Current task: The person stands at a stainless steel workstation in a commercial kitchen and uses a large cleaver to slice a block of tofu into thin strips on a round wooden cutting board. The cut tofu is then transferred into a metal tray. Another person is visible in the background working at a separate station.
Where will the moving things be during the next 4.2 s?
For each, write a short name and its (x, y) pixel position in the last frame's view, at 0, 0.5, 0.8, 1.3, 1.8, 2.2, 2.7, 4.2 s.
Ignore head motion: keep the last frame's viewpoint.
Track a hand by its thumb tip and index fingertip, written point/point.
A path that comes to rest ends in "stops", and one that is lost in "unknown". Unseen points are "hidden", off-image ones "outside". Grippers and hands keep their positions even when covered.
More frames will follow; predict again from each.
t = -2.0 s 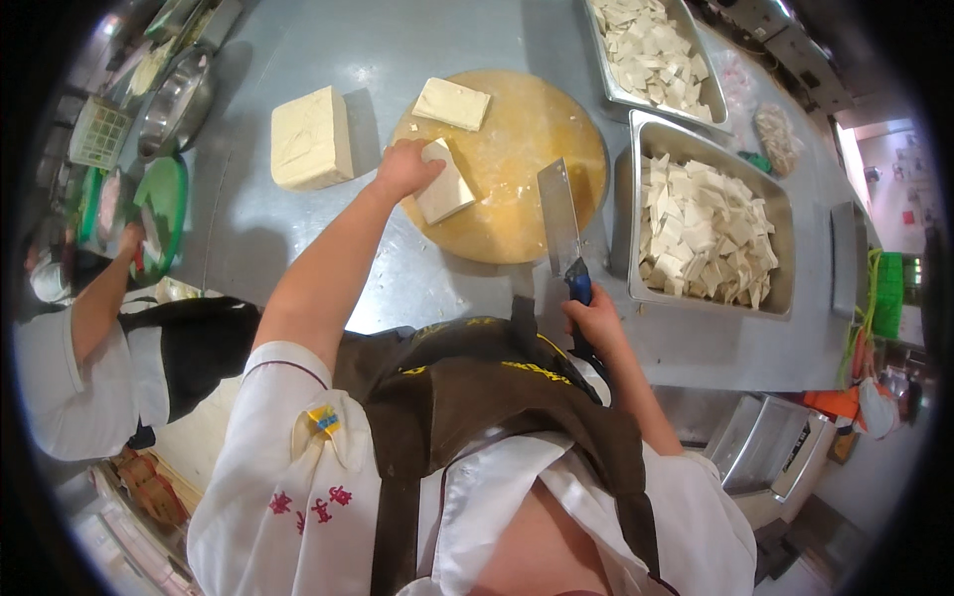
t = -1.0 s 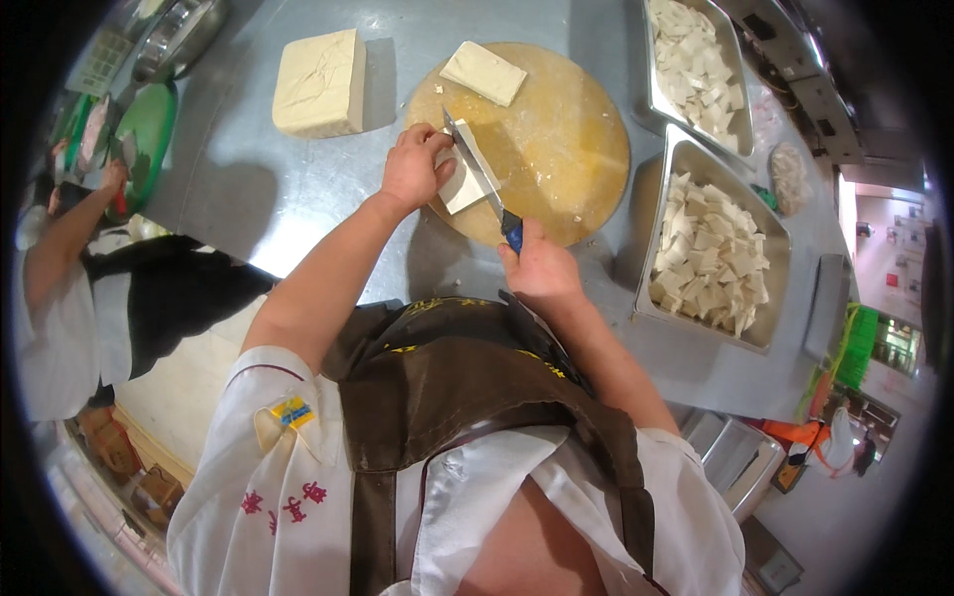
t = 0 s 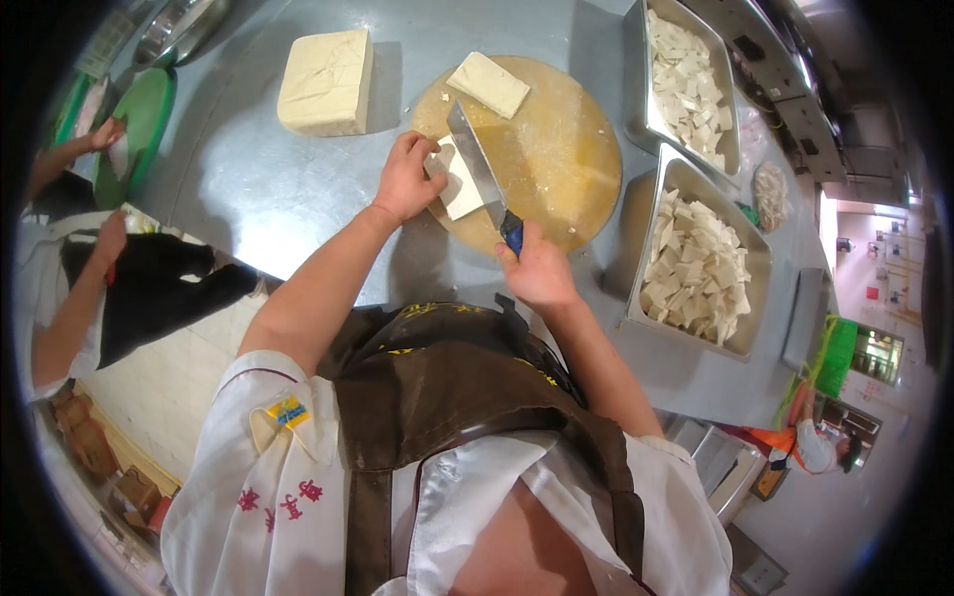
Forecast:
cleaver with blue handle: (479, 168) (466, 182) (463, 176) (484, 181) (498, 180) (508, 189) (494, 211) (471, 198)
left hand: (442, 173)/(436, 148) (439, 178)/(436, 159) (439, 180)/(438, 158) (420, 181)/(443, 160) (430, 197)/(448, 177) (457, 207)/(463, 179) (450, 204)/(460, 180) (422, 191)/(424, 166)
right hand: (501, 246)/(525, 236) (489, 261)/(509, 249) (489, 253)/(509, 240) (514, 250)/(532, 235) (521, 254)/(542, 241) (528, 275)/(549, 262) (522, 290)/(540, 275) (501, 280)/(521, 267)

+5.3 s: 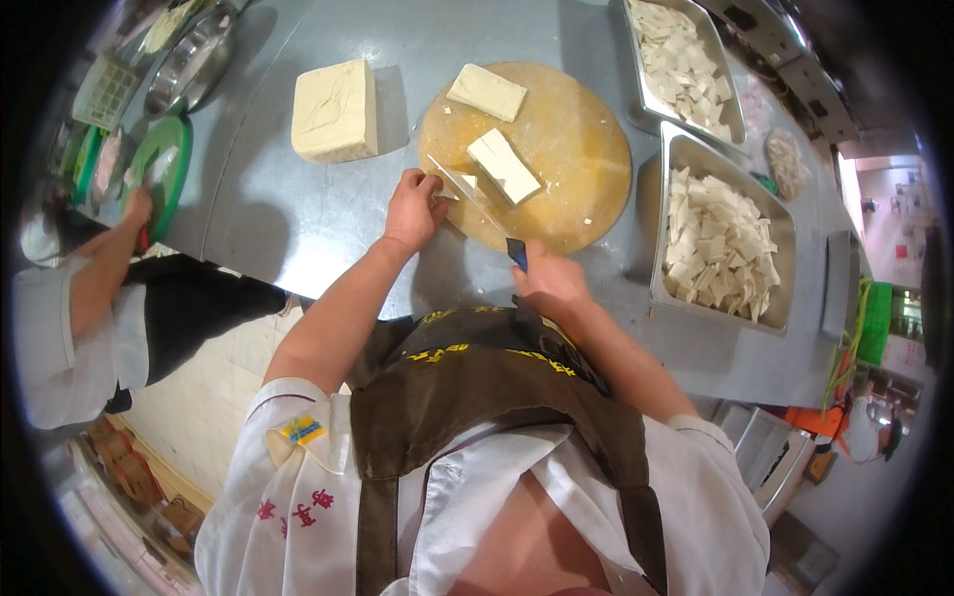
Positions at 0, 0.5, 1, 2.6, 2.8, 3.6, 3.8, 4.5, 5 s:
cleaver with blue handle: (473, 204) (690, 200) (766, 279) (564, 194) (507, 197) (497, 200) (491, 203) (477, 199) (476, 202)
tofu strip: (498, 170) (498, 170) (498, 170) (485, 189) (483, 192) (474, 187) (471, 189) (455, 183) (458, 184)
left hand: (441, 202)/(438, 183) (438, 198)/(441, 182) (634, 202)/(637, 179) (470, 200)/(475, 178) (469, 203)/(478, 184) (452, 198)/(459, 180) (451, 200)/(459, 183) (438, 198)/(439, 180) (437, 197)/(439, 180)
right hand: (516, 272)/(534, 257) (662, 280)/(675, 273) (745, 333)/(732, 321) (580, 264)/(596, 257) (543, 262)/(562, 252) (537, 263)/(555, 253) (528, 266)/(548, 254) (521, 262)/(539, 249) (522, 261)/(541, 249)

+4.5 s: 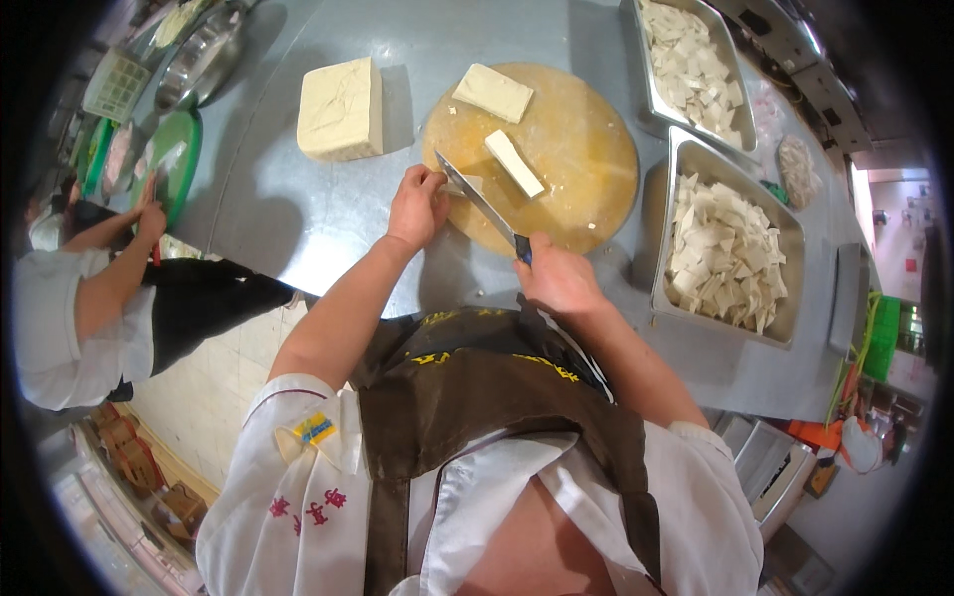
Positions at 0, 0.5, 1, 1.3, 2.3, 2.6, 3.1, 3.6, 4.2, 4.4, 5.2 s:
cleaver with blue handle: (479, 201) (479, 204) (715, 251) (771, 294) (585, 220) (566, 201) (540, 196) (538, 186) (520, 192) (514, 183) (542, 178)
tofu strip: (514, 164) (514, 164) (514, 164) (514, 164) (509, 176) (503, 177) (509, 183) (496, 178) (490, 177) (480, 172) (475, 171)
left hand: (441, 199)/(443, 180) (441, 197)/(443, 180) (439, 192)/(444, 181) (527, 195)/(528, 176) (478, 173)/(497, 161) (481, 183)/(491, 159) (496, 191)/(506, 176) (484, 185)/(489, 165) (479, 186)/(487, 167) (468, 182)/(470, 160) (469, 177)/(472, 164)
right hand: (521, 266)/(541, 254) (523, 264)/(543, 253) (696, 304)/(691, 306) (751, 341)/(739, 328) (591, 291)/(608, 287) (585, 274)/(603, 269) (572, 260)/(593, 252) (566, 254)/(589, 243) (550, 254)/(572, 246) (547, 251)/(571, 242) (567, 253)/(587, 243)

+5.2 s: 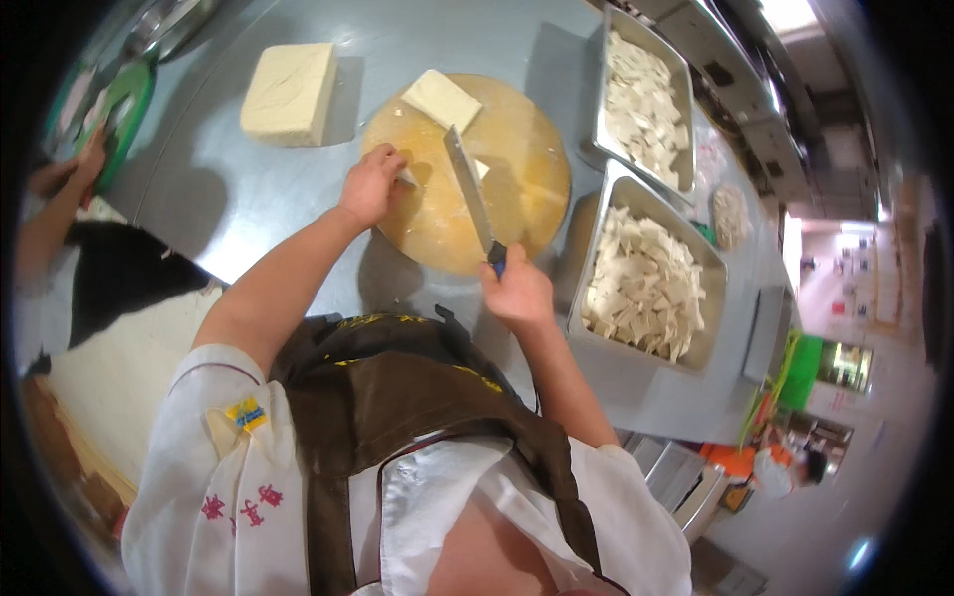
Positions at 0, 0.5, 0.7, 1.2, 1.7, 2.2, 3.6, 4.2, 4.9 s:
cleaver with blue handle: (471, 191) (674, 302) (700, 313) (526, 241) (504, 243) (509, 243) (434, 199) (453, 188) (484, 183)
tofu slab: (443, 101) (443, 101) (443, 101) (443, 101) (439, 103) (452, 128) (431, 197) (432, 201) (426, 207)
left hand: (398, 181)/(403, 168) (422, 187)/(425, 172) (536, 218)/(544, 198) (405, 147)/(401, 135) (419, 91)/(405, 95) (435, 127)/(432, 118) (402, 186)/(404, 169) (420, 183)/(422, 162) (422, 196)/(436, 168)
right hand: (487, 268)/(508, 260) (660, 345)/(642, 334) (679, 358)/(667, 342) (521, 304)/(537, 306) (500, 308)/(517, 311) (499, 306)/(517, 306) (453, 266)/(476, 256) (472, 256)/(495, 251) (493, 246)/(514, 245)

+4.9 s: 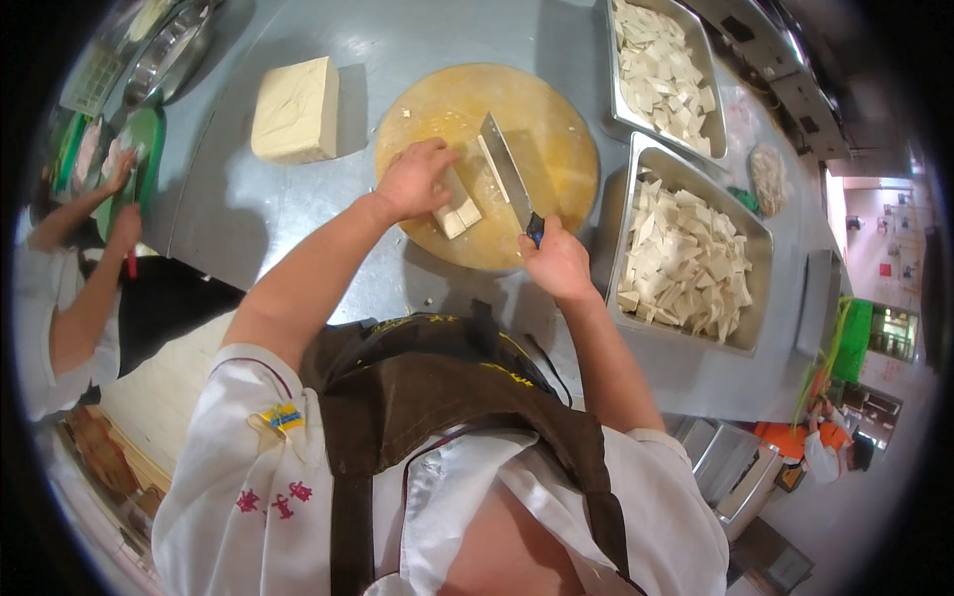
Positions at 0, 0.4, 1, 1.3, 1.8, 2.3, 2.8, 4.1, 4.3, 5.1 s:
cleaver with blue handle: (508, 174) (511, 191) (539, 231) (541, 233) (499, 213) (477, 212) (463, 211) (438, 204) (435, 206) (671, 261)
tofu slab: (452, 204) (453, 207) (437, 186) (432, 193) (446, 197) (446, 197) (433, 194) (415, 184) (421, 185) hidden
tofu strip: hidden hidden (454, 177) (448, 137) (439, 131) stops
left hand: (447, 194)/(458, 163) (433, 215)/(459, 183) (436, 182)/(439, 162) (436, 148)/(435, 129) (441, 205)/(451, 183) (439, 204)/(447, 186) (426, 200)/(433, 183) (401, 190)/(403, 176) (400, 188)/(404, 177) (407, 181)/(416, 166)
right hand: (524, 238)/(546, 234) (525, 256)/(548, 253) (540, 302)/(559, 297) (541, 300)/(559, 297) (517, 286)/(537, 274) (500, 278)/(522, 269) (494, 276)/(514, 266) (472, 268)/(494, 259) (465, 269)/(487, 259) (643, 324)/(638, 326)

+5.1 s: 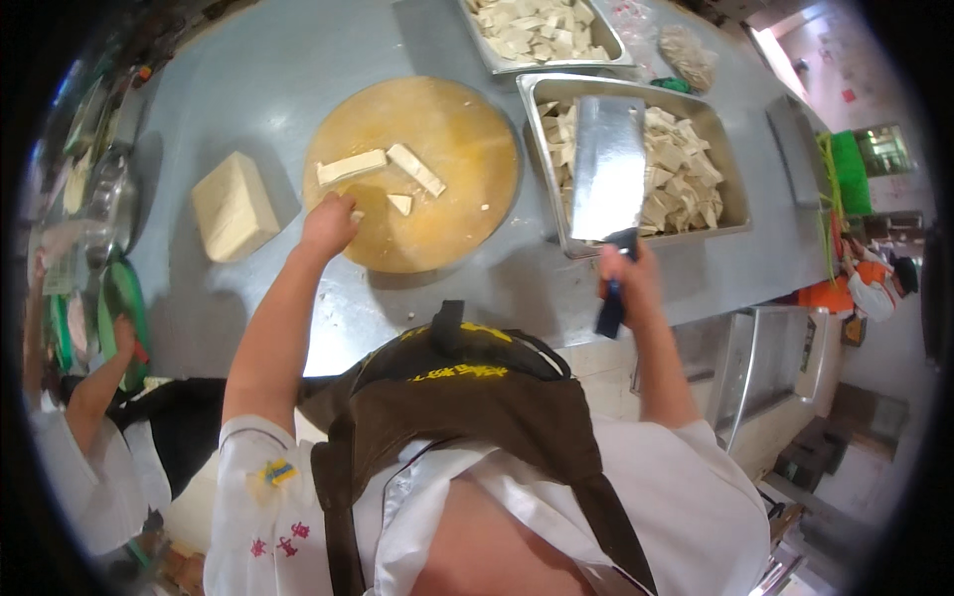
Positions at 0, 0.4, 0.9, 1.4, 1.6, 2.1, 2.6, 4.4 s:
cleaver with blue handle: (610, 176) (661, 192) (690, 212) (559, 180) (459, 224) (460, 218) (461, 218) (408, 212)
tofu strip: (352, 167) (352, 167) (352, 167) (366, 162) (368, 168) (381, 199) (386, 181) (382, 209)
left hand: (353, 220)/(354, 203) (407, 213)/(399, 192) (499, 168)/(485, 151) (361, 179)/(363, 158) (364, 185)/(369, 165) (379, 212)/(379, 194) (404, 194)/(376, 184) (377, 229)/(374, 209)
right hand: (611, 248)/(610, 252) (663, 254)/(641, 253) (684, 260)/(665, 257) (575, 258)/(583, 256) (506, 280)/(525, 267) (499, 273)/(517, 260) (495, 279)/(515, 267) (466, 244)/(478, 228)

